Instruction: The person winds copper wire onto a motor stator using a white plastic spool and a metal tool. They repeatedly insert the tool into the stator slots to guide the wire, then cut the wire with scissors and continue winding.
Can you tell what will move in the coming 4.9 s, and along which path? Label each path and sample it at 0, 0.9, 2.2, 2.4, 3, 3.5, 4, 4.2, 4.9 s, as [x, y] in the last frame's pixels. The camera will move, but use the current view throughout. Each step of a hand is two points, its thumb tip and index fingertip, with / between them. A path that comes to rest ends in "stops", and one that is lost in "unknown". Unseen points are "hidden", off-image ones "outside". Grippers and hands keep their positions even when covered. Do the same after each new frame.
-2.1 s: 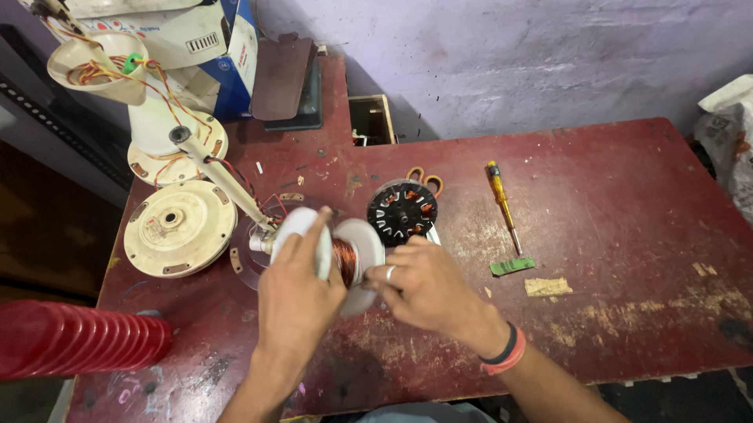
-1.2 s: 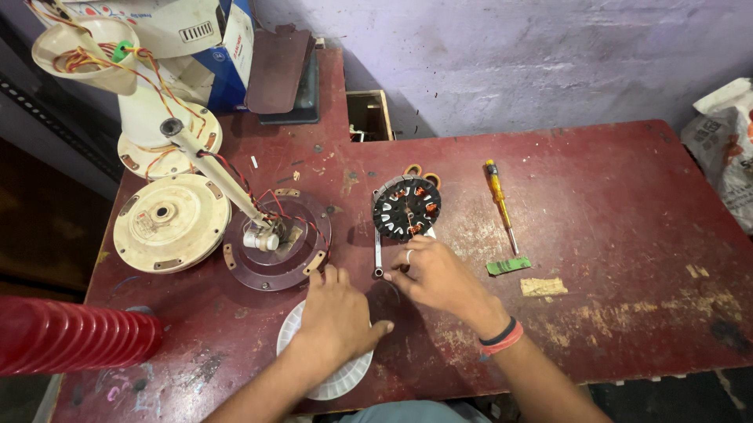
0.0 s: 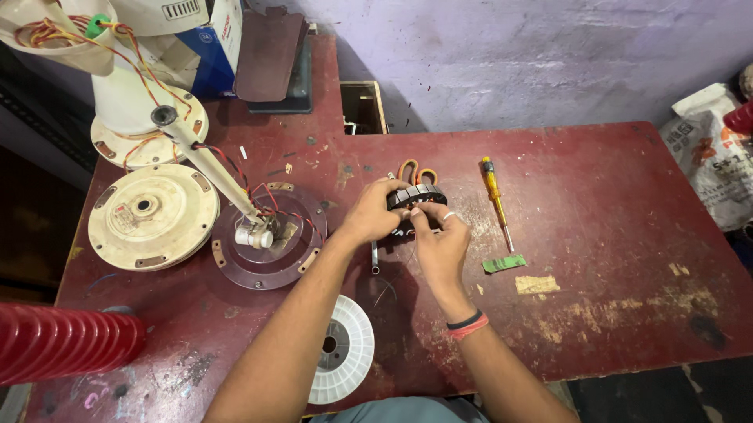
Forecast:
strand of copper wire: [412, 211] [410, 203] [417, 253] [416, 239] [407, 197] [413, 244] [409, 304] [413, 266] [419, 214]
left hand: [406, 214]/[408, 189] [402, 219]/[405, 201] [398, 206]/[387, 188] [398, 205]/[387, 186] [401, 194]/[396, 174] [398, 196]/[391, 178] [392, 199]/[398, 177] [386, 204]/[401, 177] [396, 216]/[420, 191]
right hand: [418, 210]/[418, 205] [414, 200]/[411, 196] [422, 263]/[418, 257] [419, 243]/[413, 242] [411, 197]/[409, 199] [418, 252]/[415, 261] [419, 318]/[411, 316] [418, 270]/[409, 271] [422, 213]/[418, 207]

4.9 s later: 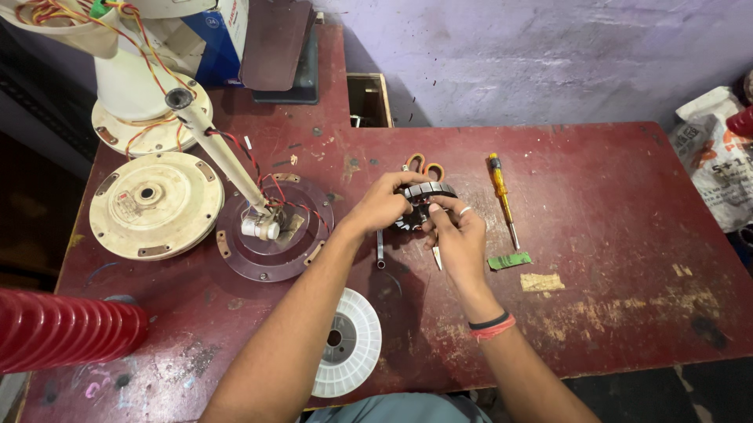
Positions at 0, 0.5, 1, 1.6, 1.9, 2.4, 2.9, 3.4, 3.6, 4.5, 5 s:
strand of copper wire: [429, 208] [426, 186] [423, 177] [420, 241] [424, 241] [418, 193] [424, 188] [421, 217] [422, 255] [414, 235] [410, 288]
left hand: [406, 210]/[430, 186] [403, 208]/[428, 186] [406, 210]/[422, 189] [409, 202]/[410, 183] [401, 197]/[412, 165] [411, 181]/[413, 169] [421, 186]/[420, 158] [412, 185]/[410, 166] [412, 184]/[410, 166] [400, 190]/[409, 169] [403, 192]/[411, 172]
right hand: [434, 207]/[429, 202] [429, 187]/[424, 184] [428, 174]/[422, 178] [420, 245]/[414, 247] [425, 246]/[417, 252] [414, 198]/[414, 194] [423, 188]/[422, 192] [425, 218]/[425, 220] [427, 267]/[422, 268] [414, 242]/[410, 243] [420, 300]/[415, 293]

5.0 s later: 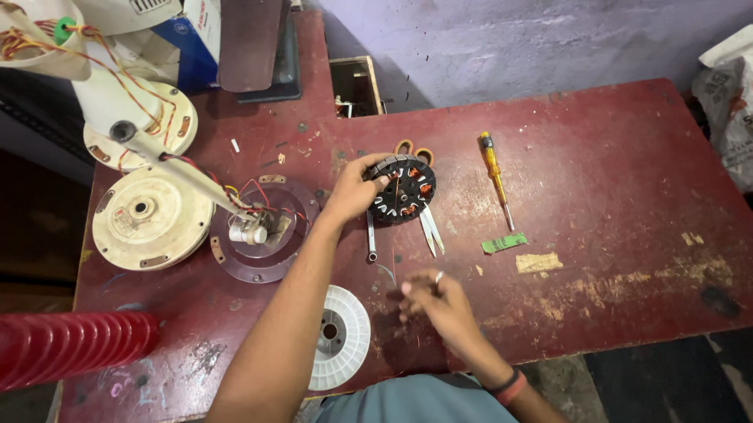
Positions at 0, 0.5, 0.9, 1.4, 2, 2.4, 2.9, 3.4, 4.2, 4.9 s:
strand of copper wire: [400, 277] [400, 203] [413, 192] [402, 187] [410, 245] [412, 260] [394, 180] [407, 204] [417, 231] [409, 209]
left hand: [386, 181]/[394, 159] [387, 181]/[391, 157] [395, 194]/[396, 157] [398, 191]/[395, 173] [394, 185]/[396, 167] [398, 175]/[393, 164] stops
right hand: [410, 289]/[406, 282] [400, 206]/[401, 198] [416, 196]/[414, 187] [405, 189]/[401, 179] [413, 248]/[410, 243] [414, 264]/[408, 261] [405, 177]/[396, 181] [415, 213]/[408, 216] [424, 231]/[418, 232] [416, 215]/[414, 231]

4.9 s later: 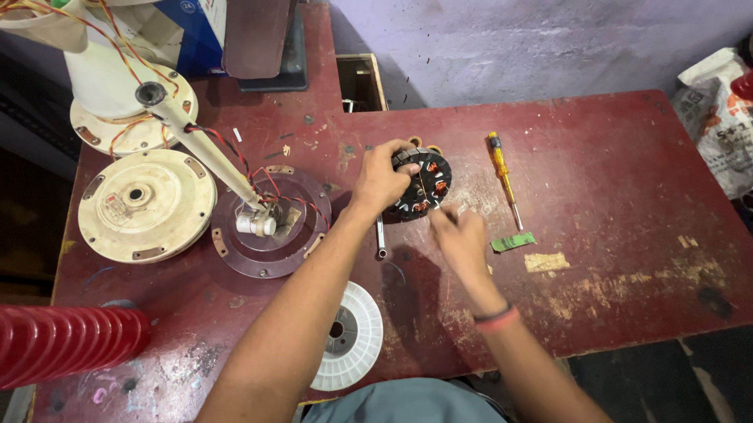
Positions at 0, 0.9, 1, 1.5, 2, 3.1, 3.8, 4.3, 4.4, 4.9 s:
strand of copper wire: [427, 204] [480, 334] [484, 308] [417, 202] [434, 194] [425, 173] [429, 228] [444, 263] [449, 273] [485, 302]
left hand: [416, 165]/[410, 146] [416, 166]/[413, 153] [418, 157]/[414, 155] [404, 146]/[413, 156] [419, 163]/[425, 163] [409, 175]/[423, 172] [414, 171]/[431, 162] [427, 175]/[420, 159] [426, 175]/[419, 159] [420, 168]/[414, 153]
right hand: [434, 211]/[431, 227] [488, 347]/[484, 355] [484, 311]/[485, 328] [419, 203]/[423, 202] [437, 194]/[436, 190] [428, 174]/[423, 170] [432, 233]/[423, 231] [447, 268]/[436, 263] [453, 277]/[440, 273] [494, 309]/[475, 312]

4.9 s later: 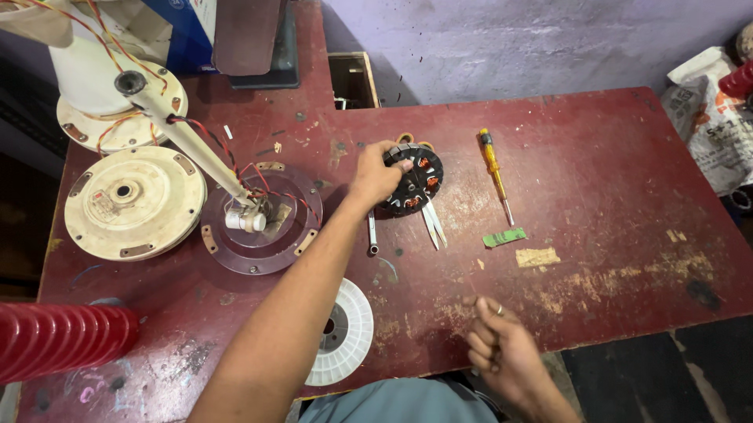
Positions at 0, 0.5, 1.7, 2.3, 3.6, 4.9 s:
white plastic spool of copper wire: [326, 330] [326, 330] [326, 330] [326, 330] [326, 330] [352, 246]
strand of copper wire: [474, 294] [466, 338] [414, 164] [448, 278] [434, 237] [374, 304]
left hand: [410, 163]/[403, 149] [407, 163]/[401, 153] [405, 161]/[402, 142] [404, 162]/[403, 143] [400, 161]/[398, 143] [326, 253]/[325, 237]
right hand: [484, 300]/[465, 304] [477, 341]/[460, 341] [417, 165]/[413, 171] [454, 284]/[452, 295] [437, 246]/[435, 254] [378, 309]/[374, 302]

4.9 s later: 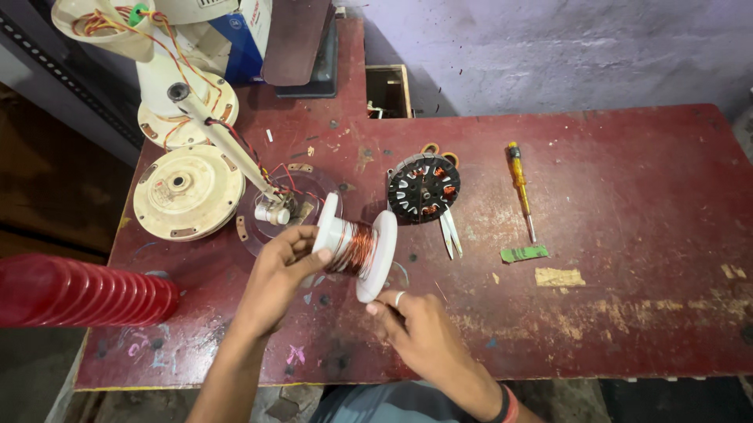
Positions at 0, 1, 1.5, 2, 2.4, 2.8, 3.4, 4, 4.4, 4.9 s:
white plastic spool of copper wire: [354, 247] [316, 209] [327, 253] [342, 288] [328, 306] stops
black round motor stator: [424, 188] [424, 188] [424, 188] [424, 188] [424, 188] [424, 188] [424, 188] [431, 185] [438, 190] [441, 195]
strand of copper wire: [368, 303] [339, 313] [373, 276] [400, 246] [419, 230] [438, 215] [456, 213] [489, 210] [437, 207] [438, 209]
left hand: [328, 251]/[331, 236] [332, 268]/[296, 208] [250, 266]/[255, 216] [322, 288]/[300, 238] [333, 342]/[366, 296] [341, 345]/[371, 282] [399, 219]/[392, 156] [427, 174]/[425, 152] [434, 191]/[441, 167] [435, 198]/[444, 172]
right hand: [370, 309]/[370, 302] [356, 328]/[349, 320] [409, 260]/[401, 256] [401, 261]/[397, 253] [423, 238]/[420, 233] [423, 261]/[418, 254] [408, 397]/[394, 382] [512, 259]/[503, 237] [442, 210]/[455, 205] [441, 211]/[444, 207]

